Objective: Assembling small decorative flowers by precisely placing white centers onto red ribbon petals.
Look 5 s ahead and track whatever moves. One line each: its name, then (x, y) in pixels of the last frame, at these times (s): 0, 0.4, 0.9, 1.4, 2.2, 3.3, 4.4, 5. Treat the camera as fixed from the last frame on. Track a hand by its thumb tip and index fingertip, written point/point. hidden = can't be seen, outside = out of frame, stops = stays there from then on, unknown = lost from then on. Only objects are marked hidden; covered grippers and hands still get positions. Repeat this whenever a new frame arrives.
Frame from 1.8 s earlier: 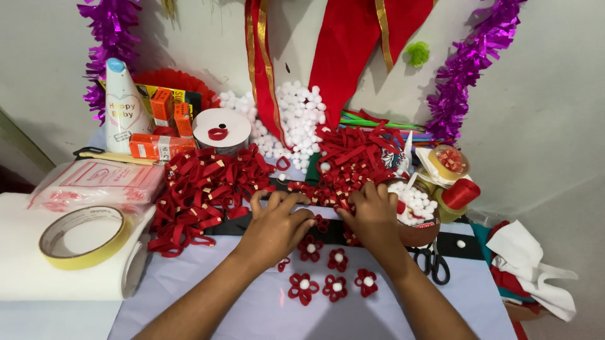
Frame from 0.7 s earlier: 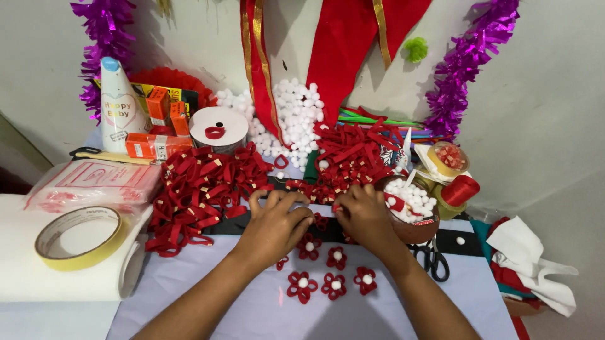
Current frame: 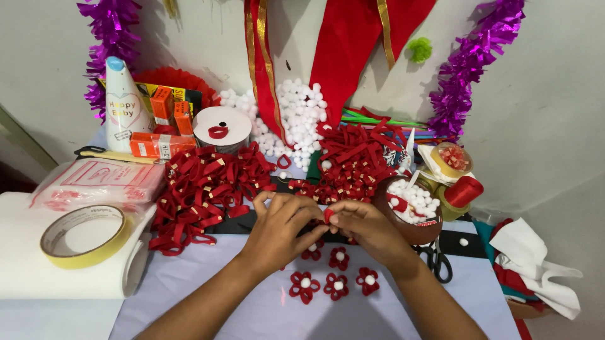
red ribbon petal loop: (329, 216) (326, 215) (328, 218) (325, 214) (323, 229) (319, 222) (317, 219) (322, 221)
right hand: (333, 219)/(324, 215) (328, 219)/(321, 205) (332, 216)/(326, 210) (336, 211)/(329, 205) (326, 231)/(323, 209) (322, 230)/(319, 222) (320, 223)/(319, 212) (329, 220)/(323, 215)

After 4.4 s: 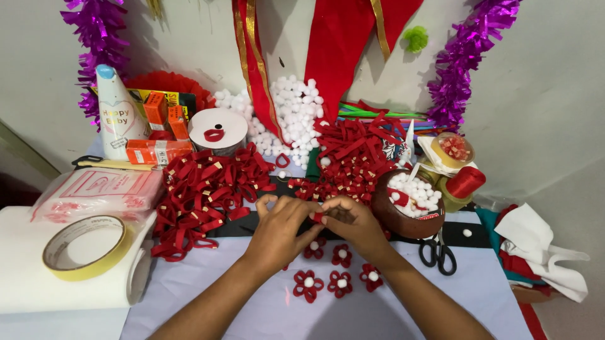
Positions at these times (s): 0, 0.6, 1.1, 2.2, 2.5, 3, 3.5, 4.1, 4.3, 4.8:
left hand: (319, 227)/(323, 210) (319, 229)/(322, 213) (318, 225)/(319, 210) (295, 219)/(300, 223) (296, 222)/(302, 224) (296, 220)/(305, 222) (312, 221)/(304, 221) (313, 220)/(307, 217) (308, 208)/(307, 195) (298, 197)/(298, 183)
right hand: (321, 221)/(319, 210) (330, 218)/(324, 213) (331, 216)/(326, 208) (322, 227)/(319, 225) (321, 226)/(319, 227) (324, 224)/(323, 219) (335, 218)/(338, 215) (333, 218)/(338, 216) (347, 195)/(347, 196) (422, 174)/(419, 173)

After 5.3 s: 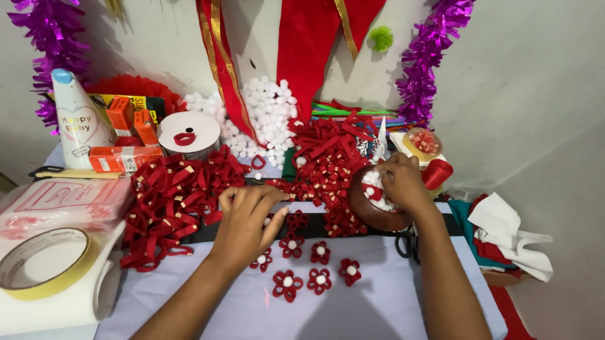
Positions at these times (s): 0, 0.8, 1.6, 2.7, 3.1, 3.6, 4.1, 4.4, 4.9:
small white pom-pom: hidden hidden (317, 194) (300, 211) (298, 214) (304, 212) (299, 216) stops
left hand: (287, 211)/(287, 198) (289, 212)/(289, 201) (288, 213)/(287, 204) (295, 220)/(296, 210) (297, 223)/(297, 215) (280, 215)/(285, 210) (271, 221)/(285, 217) stops
right hand: (383, 176)/(377, 171) (377, 190)/(379, 187) (321, 197)/(317, 193) (302, 215)/(303, 212) (300, 219)/(303, 216) (304, 218)/(302, 211) (302, 223)/(299, 217) (301, 225)/(299, 217) (309, 213)/(305, 211)

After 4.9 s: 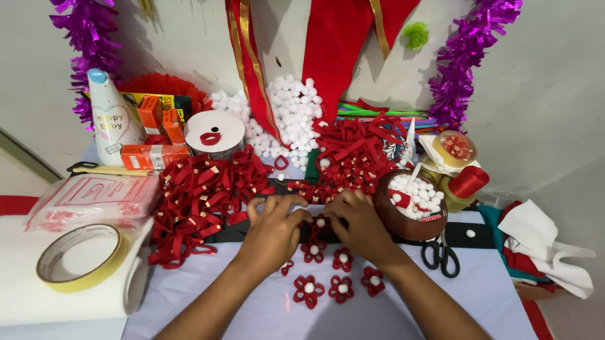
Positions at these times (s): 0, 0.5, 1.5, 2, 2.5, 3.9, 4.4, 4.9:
bunch of small red ribbon petals: (362, 230) (362, 230) (362, 230) (360, 220) (372, 219) (364, 220) (355, 209) (342, 177)
left hand: (292, 226)/(306, 220) (291, 226)/(306, 222) (288, 223)/(311, 207) (289, 216)/(307, 205) (291, 217)/(305, 209) stops
right hand: (330, 218)/(326, 216) (356, 198)/(350, 196) (369, 192)/(362, 190) (356, 236)/(353, 224) (356, 188)/(353, 185) (379, 230)/(358, 206) (366, 225)/(349, 215) (353, 180)/(346, 167)

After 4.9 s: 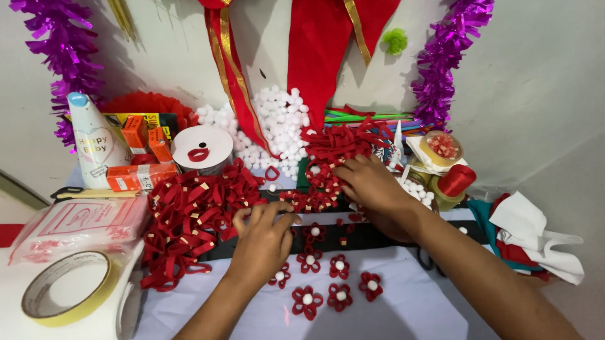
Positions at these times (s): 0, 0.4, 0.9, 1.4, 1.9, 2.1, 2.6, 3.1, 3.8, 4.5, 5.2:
left hand: (287, 229)/(298, 220) (286, 229)/(298, 222) (286, 229)/(298, 221) (273, 217)/(285, 210) (272, 222)/(282, 218) (272, 224)/(282, 219) (275, 225)/(284, 222) (275, 227)/(285, 222) (276, 226)/(285, 222) (272, 224)/(282, 229) (278, 225)/(289, 219)
right hand: (345, 186)/(336, 174) (345, 219)/(346, 213) (345, 231)/(341, 220) (347, 235)/(341, 226) (345, 218)/(342, 209) (331, 224)/(332, 218) (327, 223)/(321, 221) (323, 230)/(315, 233) (327, 226)/(319, 226) (327, 227)/(317, 227) (352, 200)/(359, 203)

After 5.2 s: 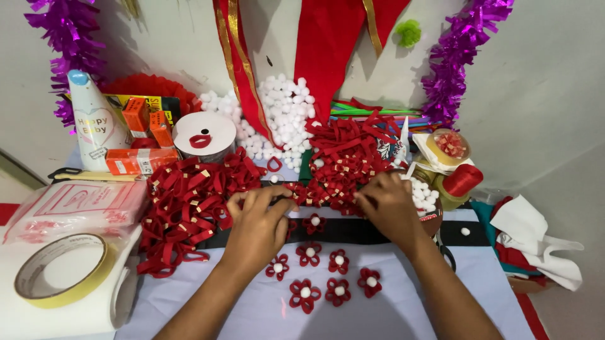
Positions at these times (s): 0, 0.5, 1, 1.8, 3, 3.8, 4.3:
red ribbon petal loop: hidden hidden (357, 195) hidden (333, 210) (355, 191) (363, 188)
left hand: (280, 216)/(292, 211) (283, 217)/(295, 214) (285, 219)/(297, 216) (285, 220)/(297, 216) (292, 223)/(303, 218) stops
right hand: (356, 195)/(363, 198) (349, 216)/(350, 208) (349, 200)/(349, 192) (353, 214)/(354, 209) (342, 211)/(336, 202) (361, 197)/(363, 188) (366, 188)/(368, 183)

